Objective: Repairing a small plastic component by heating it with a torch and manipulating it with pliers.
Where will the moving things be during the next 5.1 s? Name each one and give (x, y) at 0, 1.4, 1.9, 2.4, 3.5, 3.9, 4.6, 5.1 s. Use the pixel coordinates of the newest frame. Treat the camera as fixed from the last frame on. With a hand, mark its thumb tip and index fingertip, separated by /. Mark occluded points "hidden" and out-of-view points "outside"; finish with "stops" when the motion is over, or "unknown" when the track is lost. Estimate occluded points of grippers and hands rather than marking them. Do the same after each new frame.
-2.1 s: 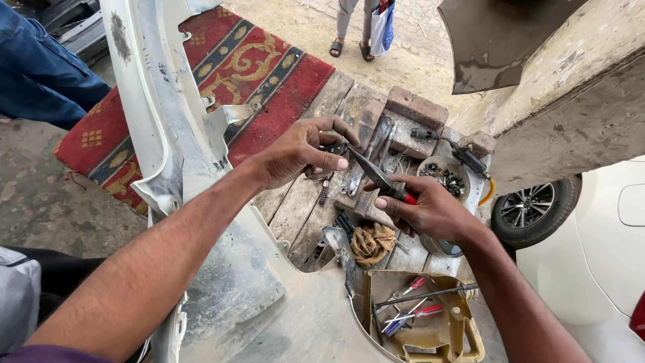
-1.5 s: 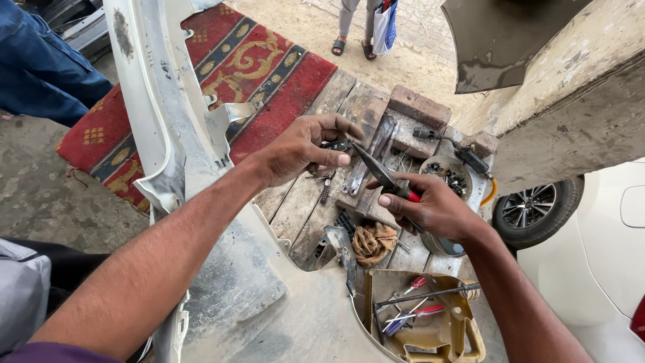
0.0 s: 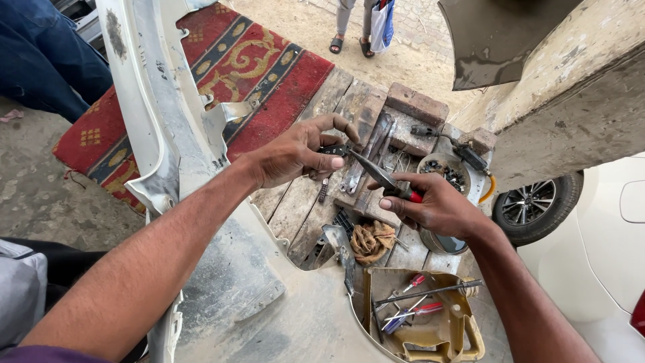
small black plastic key fob: (335, 150) (337, 138) (334, 138) (334, 137) (337, 147) (338, 147) (338, 151) (336, 146)
red-handled needle-nose pliers: (388, 183) (378, 182) (381, 182) (381, 179) (380, 152) (378, 155) (378, 155) (378, 150)
left hand: (345, 166)/(355, 137) (343, 153)/(348, 127) (346, 153)/(346, 129) (344, 152)/(347, 128) (351, 165)/(354, 138) stops
right hand: (383, 204)/(376, 187) (372, 198)/(362, 194) (376, 198)/(369, 190) (373, 198)/(367, 186) (355, 155)/(362, 140) (353, 155)/(358, 143) (351, 158)/(356, 145) (351, 154)/(357, 139)

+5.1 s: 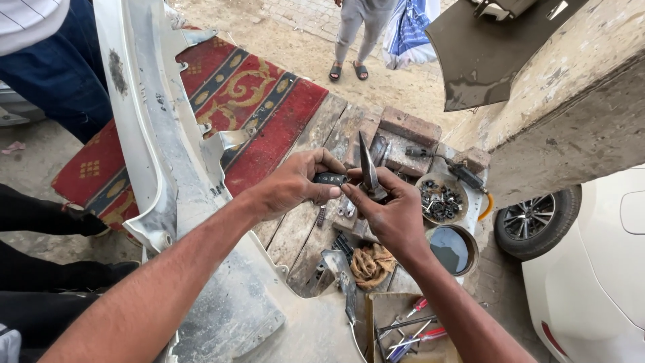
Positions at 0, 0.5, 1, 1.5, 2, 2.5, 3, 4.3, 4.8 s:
small black plastic key fob: (330, 178) (330, 180) (330, 182) (330, 186) (330, 186) (326, 177) (323, 170) (319, 164) (319, 165)
red-handled needle-nose pliers: (371, 182) (371, 180) (372, 182) (371, 186) (370, 187) (388, 185) (380, 194) (377, 204) (378, 203)
left hand: (346, 194)/(346, 168) (344, 196)/(344, 168) (346, 198)/(346, 169) (342, 202)/(343, 174) (341, 202)/(344, 175) (339, 191)/(340, 164) (339, 184)/(339, 156) (334, 178)/(333, 153) (334, 178)/(334, 154)
right hand: (345, 186)/(350, 171) (344, 188)/(351, 175) (343, 188)/(351, 176) (342, 194)/(350, 183) (342, 194)/(350, 182) (362, 204)/(371, 178) (370, 215)/(370, 176) (382, 227)/(378, 193) (384, 227)/(379, 193)

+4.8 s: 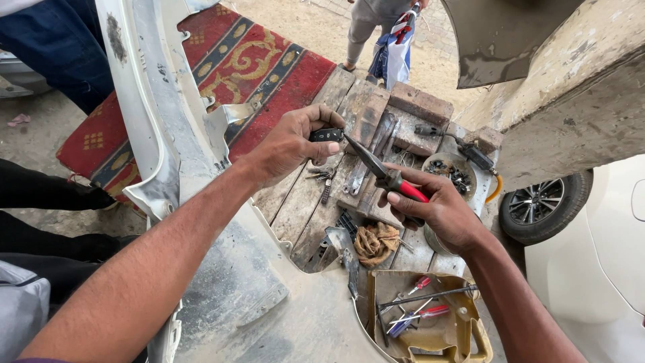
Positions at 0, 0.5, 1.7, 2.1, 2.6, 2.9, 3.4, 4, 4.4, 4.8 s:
left hand: (341, 148)/(342, 124) (342, 151)/(343, 123) (340, 146)/(346, 122) (341, 140)/(348, 121) (341, 144)/(349, 126) (335, 140)/(345, 119) (335, 138)/(346, 117) (336, 136)/(347, 116) (337, 141)/(351, 120) (336, 146)/(352, 124)
right hand: (392, 200)/(388, 166) (388, 198)/(384, 167) (392, 193)/(386, 165) (390, 195)/(386, 165) (391, 192)/(385, 164) (388, 192)/(382, 163) (384, 194)/(380, 164) (381, 193)/(375, 170) (381, 187)/(391, 211) (383, 187)/(395, 210)

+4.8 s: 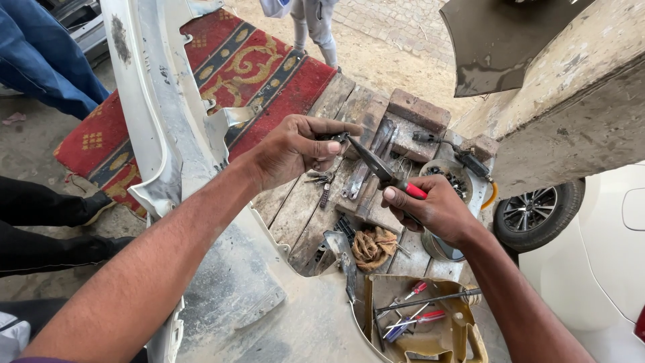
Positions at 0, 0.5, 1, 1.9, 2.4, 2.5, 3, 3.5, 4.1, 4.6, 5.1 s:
small black plastic key fob: (333, 137) (334, 137) (337, 136) (346, 115) (353, 110) (350, 111) (336, 118) (339, 121) stops
red-handled needle-nose pliers: (389, 178) (389, 178) (395, 174) (413, 154) (412, 153) (411, 152) (409, 156) (412, 155) (414, 151) stops
left hand: (339, 150)/(355, 129) (339, 150)/(356, 129) (336, 146)/(359, 126) (342, 120)/(350, 106) (351, 115)/(356, 105) (349, 116)/(354, 106) (336, 122)/(342, 111) (340, 126)/(345, 115) stops
right hand: (384, 192)/(395, 214) (383, 191)/(394, 215) (393, 184)/(396, 204) (409, 155)/(404, 176) (406, 153)/(403, 174) (405, 152)/(402, 173) (402, 156)/(400, 176) (404, 157)/(405, 175) (402, 157)/(415, 175) stops

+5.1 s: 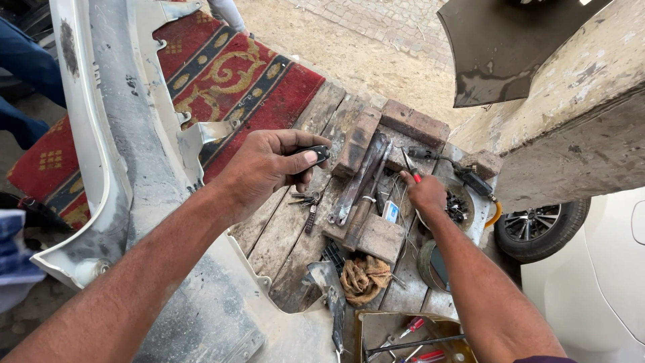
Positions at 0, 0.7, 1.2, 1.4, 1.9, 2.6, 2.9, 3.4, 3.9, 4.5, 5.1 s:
right hand: (400, 177)/(413, 194) (405, 181)/(422, 190) (403, 181)/(419, 192) (403, 179)/(412, 196) (404, 175)/(405, 192) stops

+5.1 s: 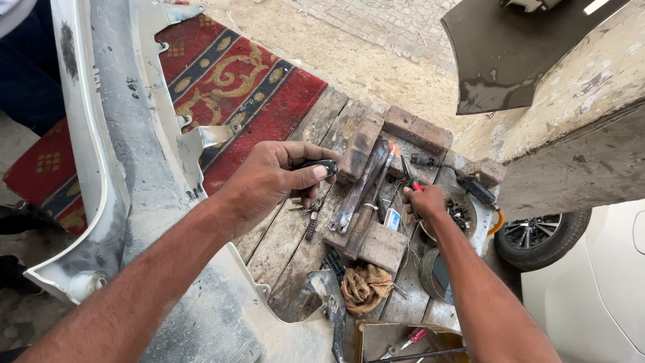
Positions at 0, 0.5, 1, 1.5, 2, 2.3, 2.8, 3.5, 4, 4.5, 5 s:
right hand: (405, 190)/(405, 199) (407, 198)/(405, 206) (401, 203)/(402, 203) (402, 197)/(403, 204) (409, 195)/(414, 204) (411, 192)/(418, 201) stops

